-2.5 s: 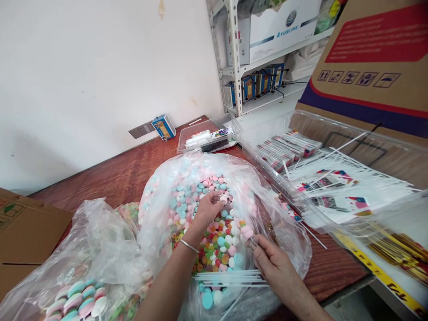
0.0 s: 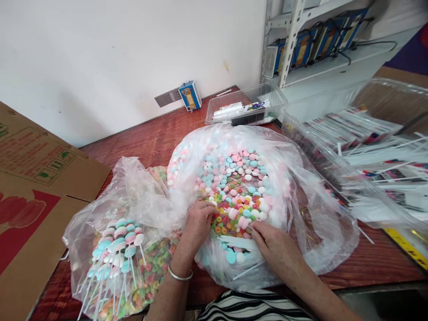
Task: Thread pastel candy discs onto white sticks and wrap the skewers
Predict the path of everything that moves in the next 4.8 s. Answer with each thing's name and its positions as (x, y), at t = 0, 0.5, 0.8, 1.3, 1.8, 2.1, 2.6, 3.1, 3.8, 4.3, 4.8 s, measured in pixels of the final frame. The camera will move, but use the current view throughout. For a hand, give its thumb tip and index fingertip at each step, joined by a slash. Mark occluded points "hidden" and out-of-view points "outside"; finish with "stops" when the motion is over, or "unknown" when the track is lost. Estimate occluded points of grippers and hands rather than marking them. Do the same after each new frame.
white stick skewer with pink candies: (245, 223) (255, 218) (255, 220) (256, 220) (251, 220) (245, 217) (262, 219) (257, 222) (250, 222) (253, 222) (261, 203)
pink candy disc: (233, 213) (244, 209) (243, 210) (245, 210) (241, 213) (237, 209) (250, 207) (246, 213) (241, 211) (247, 213) (255, 194)
left hand: (213, 212)/(221, 214) (226, 206)/(231, 207) (227, 208)/(228, 207) (225, 206)/(232, 203) (229, 209)/(233, 207) (229, 207)/(234, 205) (236, 212)/(238, 211) (239, 206)/(238, 203) (235, 200)/(234, 193) (238, 202)/(252, 213) unknown
right hand: (251, 229)/(250, 237) (261, 224)/(262, 236) (261, 225)/(262, 237) (263, 226)/(264, 237) (264, 228)/(261, 232) (256, 225)/(254, 230) (269, 225)/(266, 236) (268, 229)/(265, 240) (261, 231)/(252, 236) (261, 234)/(252, 242) (260, 208)/(251, 217)

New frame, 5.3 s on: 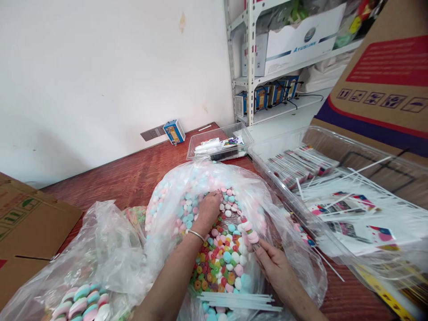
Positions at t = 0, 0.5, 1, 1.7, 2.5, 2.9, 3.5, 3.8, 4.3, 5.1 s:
white stick skewer with pink candies: (252, 236) (248, 238) (247, 238) (236, 245) (232, 261) (229, 257) (211, 255) (212, 259) (5, 313) hidden
pink candy disc: (247, 226) (241, 228) (241, 227) (228, 234) (223, 250) (223, 245) (205, 245) hidden hidden hidden
pale pink candy disc: hidden hidden hidden (216, 237) (212, 233) (214, 233) (197, 233) (196, 238) hidden hidden
left hand: (219, 199)/(222, 199) (222, 208)/(225, 211) (221, 208)/(223, 208) (221, 243)/(220, 229) (216, 237)/(214, 226) (215, 240)/(215, 229) (186, 228)/(201, 232) (181, 243)/(197, 243) (37, 296)/(37, 288) (200, 313)/(204, 299)
right hand: (253, 245)/(245, 245) (249, 246)/(242, 252) (250, 246)/(244, 254) (240, 254)/(239, 265) (234, 270)/(240, 290) (226, 265)/(231, 280) (218, 268)/(214, 266) (225, 280)/(220, 273) (205, 281)/(204, 285) (225, 312)/(224, 313)

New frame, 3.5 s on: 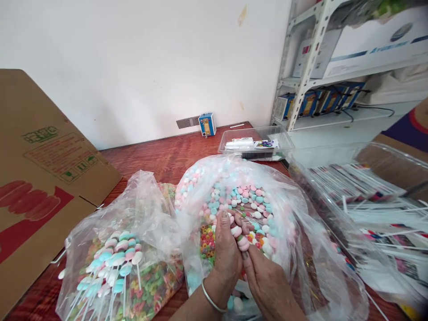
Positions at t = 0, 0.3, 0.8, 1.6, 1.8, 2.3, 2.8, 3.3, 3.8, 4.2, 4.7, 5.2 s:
white stick skewer with pink candies: (241, 241) (241, 245) (92, 228) hidden hidden hidden hidden hidden hidden hidden hidden hidden
white stick skewer with blue candies: hidden hidden hidden (233, 286) (239, 279) (284, 261) (277, 265) (272, 267) (266, 255) (259, 239) (251, 248) (251, 255)
blue candy disc: hidden hidden hidden hidden hidden hidden hidden hidden (236, 233) (246, 245) (243, 238) (240, 233)
left hand: (224, 210)/(235, 218) (218, 221)/(231, 226) (111, 224)/(109, 219) (226, 286)/(229, 277) (225, 280)/(230, 275) (230, 250)/(242, 245) (227, 224)/(229, 227) (230, 231)/(235, 229) (240, 238)/(237, 227) (250, 248)/(247, 237) (245, 244)/(242, 232) (244, 241)/(238, 228)
right hand: (246, 255)/(240, 253) (248, 269)/(241, 262) (232, 262)/(229, 265) (249, 295)/(246, 296) (261, 310)/(256, 310) (290, 274)/(279, 260) (281, 274)/(275, 281) (274, 272)/(270, 282) (266, 262)/(259, 265) (256, 251)/(253, 254) (257, 264)/(246, 250) (258, 270)/(254, 286)

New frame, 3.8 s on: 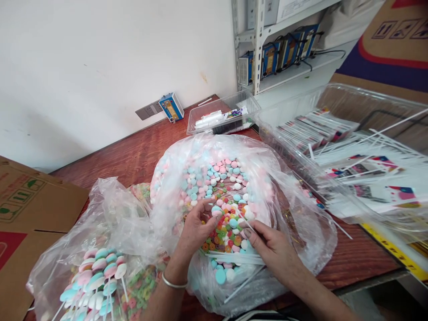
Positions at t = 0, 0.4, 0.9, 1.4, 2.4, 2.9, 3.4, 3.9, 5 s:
white stick skewer with blue candies: (247, 223) (238, 210) (233, 221) (232, 228) (233, 231) (239, 226) (229, 227) (227, 228) (236, 210)
blue candy disc: (216, 211) (226, 220) (222, 215) (218, 211) (224, 217) (236, 220) (227, 224) (226, 226) (237, 210)
left hand: (220, 215)/(217, 206) (228, 222)/(226, 212) (224, 220)/(221, 209) (222, 217)/(217, 206) (229, 221)/(225, 214) (211, 221)/(215, 209) (204, 211)/(209, 211) (219, 218)/(219, 217) (225, 195)/(223, 197)
right hand: (246, 230)/(242, 234) (237, 223)/(235, 226) (240, 234)/(229, 224) (240, 241)/(239, 256) (239, 240)/(234, 250) (239, 229)/(247, 244) (232, 231)/(236, 246) (232, 233)/(235, 248) (243, 223)/(247, 235)

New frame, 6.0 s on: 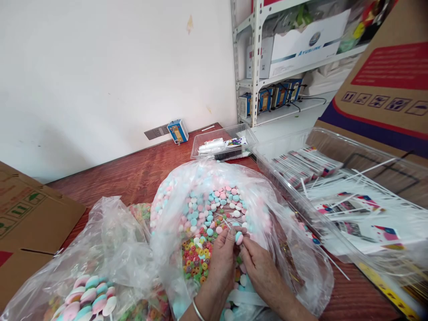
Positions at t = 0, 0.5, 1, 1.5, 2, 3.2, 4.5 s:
white stick skewer with blue candies: (235, 233) (240, 226) (239, 226) (239, 227) (237, 227) (241, 225) (234, 237)
blue candy disc: (239, 237) (242, 228) (241, 228) (240, 229) (238, 230) (243, 226) (236, 240)
blue candy disc: hidden hidden hidden hidden hidden (218, 199) (221, 219)
left hand: (234, 228)/(242, 230) (212, 206)/(217, 208) (214, 199)/(213, 199) (215, 195)/(216, 194) (211, 197)/(216, 192) (218, 200)/(218, 195) (223, 223)/(221, 216)
right hand: (241, 243)/(237, 253) (244, 234)/(240, 242) (244, 235)/(243, 245) (242, 236)/(241, 246) (242, 238)/(241, 248) (243, 234)/(244, 245) (237, 246)/(236, 257)

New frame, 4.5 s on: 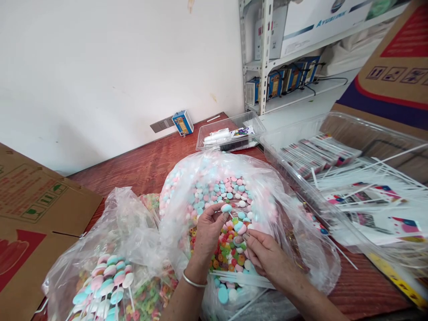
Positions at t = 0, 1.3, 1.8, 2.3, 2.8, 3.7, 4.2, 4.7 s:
white stick skewer with blue candies: (239, 226) (246, 217) (247, 220) (241, 227) (251, 213) (244, 222) (236, 232) (235, 235)
blue candy disc: (241, 228) (248, 218) (247, 220) (241, 227) (252, 213) (245, 222) (237, 232) (235, 235)
blue candy disc: (226, 209) (239, 207) (237, 211) (232, 219) (247, 205) (236, 214) (226, 224) (225, 227)
left hand: (228, 212)/(227, 206) (213, 215)/(218, 216) (221, 211)/(224, 209) (223, 219)/(230, 209) (225, 213)/(233, 211) (212, 231)/(217, 233) (211, 230)/(218, 230) (210, 221)/(210, 221)
right hand: (242, 234)/(241, 243) (255, 229)/(250, 231) (256, 231)/(256, 241) (251, 237)/(255, 250) (259, 227)/(255, 233) (254, 234)/(254, 245) (247, 240)/(251, 256) (246, 243)/(250, 258)

